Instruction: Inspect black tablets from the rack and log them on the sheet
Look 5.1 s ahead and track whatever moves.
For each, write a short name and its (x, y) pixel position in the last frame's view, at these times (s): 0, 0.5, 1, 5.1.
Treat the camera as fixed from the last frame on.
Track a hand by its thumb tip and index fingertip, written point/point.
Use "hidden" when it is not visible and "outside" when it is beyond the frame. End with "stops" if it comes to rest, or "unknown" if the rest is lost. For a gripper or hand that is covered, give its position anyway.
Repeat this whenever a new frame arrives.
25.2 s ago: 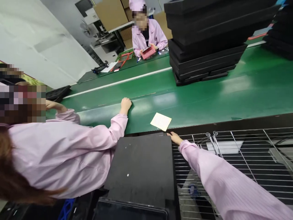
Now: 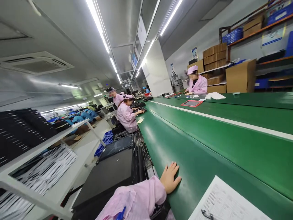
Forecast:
black tablet: (116, 147) hidden hidden (157, 148)
black foam sheet: (109, 174) hidden hidden (181, 181)
left hand: (178, 178)/(178, 166) (178, 174)/(177, 165) (179, 177)/(179, 168) (141, 164)/(145, 162)

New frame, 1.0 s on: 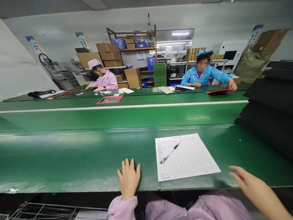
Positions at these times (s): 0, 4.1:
left hand: (136, 167)/(130, 161) (83, 207)/(90, 195)
right hand: (232, 176)/(227, 173) (178, 126)/(180, 128)

